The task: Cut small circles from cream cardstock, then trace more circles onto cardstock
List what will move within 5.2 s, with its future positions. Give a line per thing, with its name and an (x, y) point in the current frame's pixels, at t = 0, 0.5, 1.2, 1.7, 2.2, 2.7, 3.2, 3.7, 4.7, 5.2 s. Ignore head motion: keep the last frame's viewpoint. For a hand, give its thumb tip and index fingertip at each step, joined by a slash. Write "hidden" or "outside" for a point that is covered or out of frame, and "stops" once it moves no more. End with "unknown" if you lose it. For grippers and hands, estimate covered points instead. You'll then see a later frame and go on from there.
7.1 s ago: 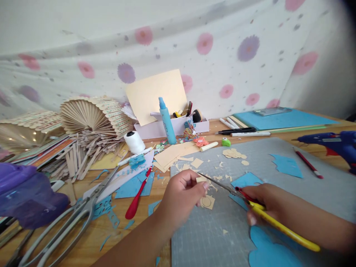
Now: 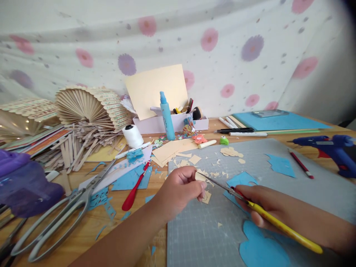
small cream cardstock circle: (201, 177) (201, 179) (200, 181) (197, 178) (196, 169) (195, 167) (198, 171) stops
left hand: (206, 186)/(198, 192) (205, 189)/(204, 196) (209, 191)/(206, 200) (201, 182)/(195, 196) (202, 171)/(192, 166) (199, 168)/(192, 166) (200, 172)/(195, 172) (203, 172)/(197, 174) (202, 170)/(196, 170) (202, 172)/(199, 173)
right hand: (246, 216)/(241, 221) (248, 218)/(241, 222) (246, 219)/(244, 229) (245, 216)/(250, 211) (239, 207)/(239, 206) (233, 211)/(236, 209) unknown

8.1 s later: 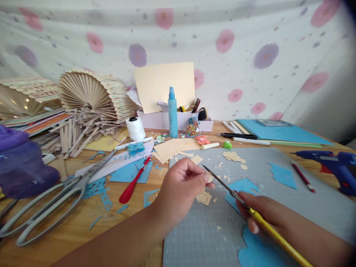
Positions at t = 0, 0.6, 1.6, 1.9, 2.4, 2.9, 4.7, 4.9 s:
yellow and red handled scissors: (250, 210) (253, 212) (251, 208) (250, 206) (288, 170) (253, 188) hidden hidden
left hand: (211, 176)/(203, 177) (212, 176)/(203, 176) (209, 175)/(202, 176) (209, 173)/(201, 174) (209, 162)/(211, 164) (232, 151)/(230, 150) (204, 197)/(199, 197) (204, 190)/(199, 193)
right hand: (238, 220)/(242, 225) (248, 223)/(237, 219) (245, 221)/(244, 226) (245, 217)/(252, 226) (271, 174)/(267, 178) (260, 194)/(254, 183) unknown

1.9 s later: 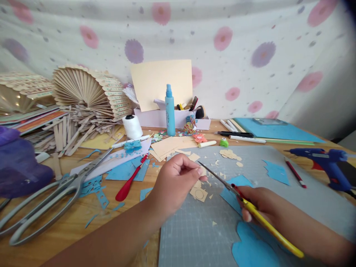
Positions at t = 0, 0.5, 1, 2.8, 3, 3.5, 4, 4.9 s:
yellow and red handled scissors: (244, 201) (280, 167) (247, 185) hidden hidden hidden hidden (222, 181)
cream cardstock piece with traced circle: (199, 193) (199, 193) (199, 193) hidden hidden (188, 164) (193, 163) (193, 158)
left hand: (204, 170)/(196, 171) (205, 159)/(206, 161) (228, 149)/(226, 148) (199, 193)/(195, 194) (199, 187)/(195, 190) (186, 161)/(187, 166) (190, 168)/(190, 168) (192, 165)/(186, 155)
right hand: (238, 212)/(245, 220) (264, 170)/(260, 175) (253, 190)/(249, 180) unknown

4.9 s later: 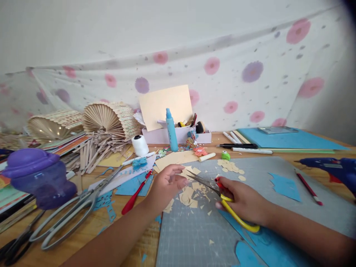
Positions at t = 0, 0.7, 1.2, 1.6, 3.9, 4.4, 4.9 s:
yellow and red handled scissors: (222, 196) (220, 197) (222, 196) (225, 197) hidden (226, 199) (227, 201)
cream cardstock piece with traced circle: (189, 173) (185, 174) (185, 175) (185, 177) (185, 180) (188, 180) (189, 182)
left hand: (188, 179)/(184, 170) (190, 176)/(183, 175) (192, 178)/(182, 179) (192, 179)/(185, 178) (191, 177)/(187, 183) (195, 180)/(187, 181) (197, 182)/(188, 185)

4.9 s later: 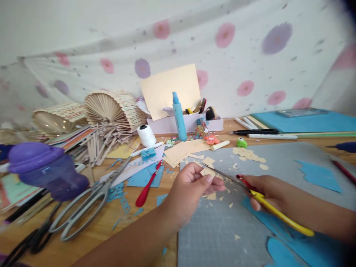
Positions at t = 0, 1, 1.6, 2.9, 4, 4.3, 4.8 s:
cream cardstock piece with traced circle: (207, 173) (205, 172) (203, 173) (201, 173) (199, 169) (200, 167) (204, 172)
left hand: (218, 174)/(205, 176) (209, 172)/(209, 173) (208, 174)/(207, 181) (210, 177)/(204, 185) (206, 172)/(191, 170) (205, 172)/(192, 170) (210, 176)/(197, 174)
right hand: (239, 201)/(250, 208) (245, 204)/(253, 203) (252, 208)/(256, 208) (242, 210)/(247, 210) unknown

